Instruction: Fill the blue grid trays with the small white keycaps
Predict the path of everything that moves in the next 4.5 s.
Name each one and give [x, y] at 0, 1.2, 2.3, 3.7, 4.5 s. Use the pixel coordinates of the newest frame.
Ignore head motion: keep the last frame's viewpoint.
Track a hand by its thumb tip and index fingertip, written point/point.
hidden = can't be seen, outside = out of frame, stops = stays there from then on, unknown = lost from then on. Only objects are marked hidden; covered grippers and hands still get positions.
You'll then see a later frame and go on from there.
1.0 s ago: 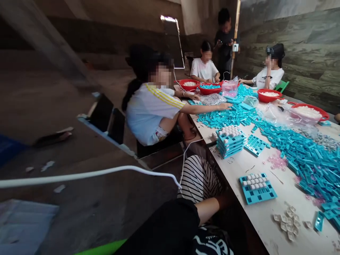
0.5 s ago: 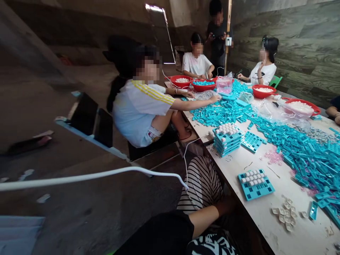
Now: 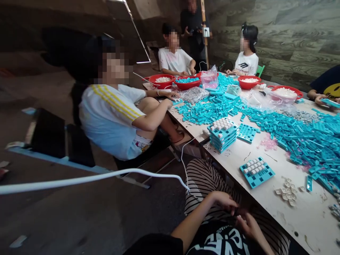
blue grid tray partly filled with white keycaps: [257, 172] [255, 172] [244, 173] [241, 175] [241, 175]
left hand: [240, 207]/[235, 212] [247, 187]/[248, 184] [245, 192]/[244, 186] [246, 202]/[250, 203] [248, 203]/[247, 209]
right hand: [237, 214]/[236, 217] [257, 185]/[257, 183] [249, 193]/[247, 190] [243, 213]/[241, 203] [245, 207]/[242, 200]

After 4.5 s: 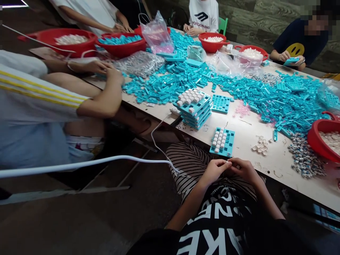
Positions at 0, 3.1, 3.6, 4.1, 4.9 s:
left hand: [232, 163]/[232, 167] [233, 155]/[228, 162] [233, 156]/[228, 162] unknown
right hand: [230, 167]/[227, 162] [238, 154]/[234, 153] [243, 151]/[246, 161] [236, 157]/[232, 156] [239, 156]/[237, 150]

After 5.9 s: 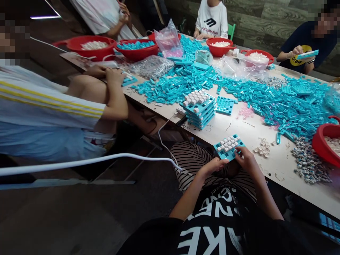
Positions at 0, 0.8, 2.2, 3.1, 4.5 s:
left hand: [228, 160]/[223, 164] [235, 160]/[233, 171] [234, 162]/[236, 154] [236, 162]/[236, 166] [237, 154]/[238, 148]
right hand: [236, 153]/[234, 150] [239, 151]/[235, 143] [235, 159]/[232, 157] [236, 164]/[233, 160] [238, 150]/[241, 154]

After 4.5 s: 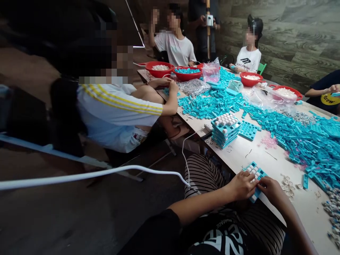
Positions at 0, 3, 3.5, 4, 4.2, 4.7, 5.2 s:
blue grid tray partly filled with white keycaps: [254, 178] [247, 175] [247, 175] [247, 175] [253, 181] [253, 177] [255, 177]

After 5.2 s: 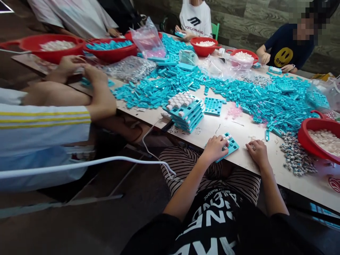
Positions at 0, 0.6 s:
left hand: [227, 149]/[228, 146] [221, 140]/[224, 139]
right hand: [248, 145]/[249, 145] [261, 145]/[265, 136]

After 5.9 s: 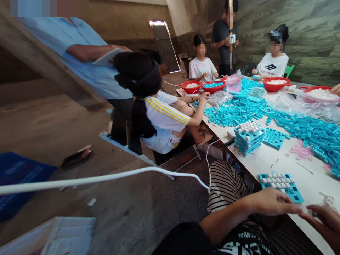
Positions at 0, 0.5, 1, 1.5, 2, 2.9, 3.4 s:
left hand: [298, 209]/[297, 212] [297, 216]/[291, 219] [293, 208]/[290, 214] [278, 204]/[284, 199] [271, 203]/[270, 198] [263, 187]/[263, 173] [287, 204]/[288, 203]

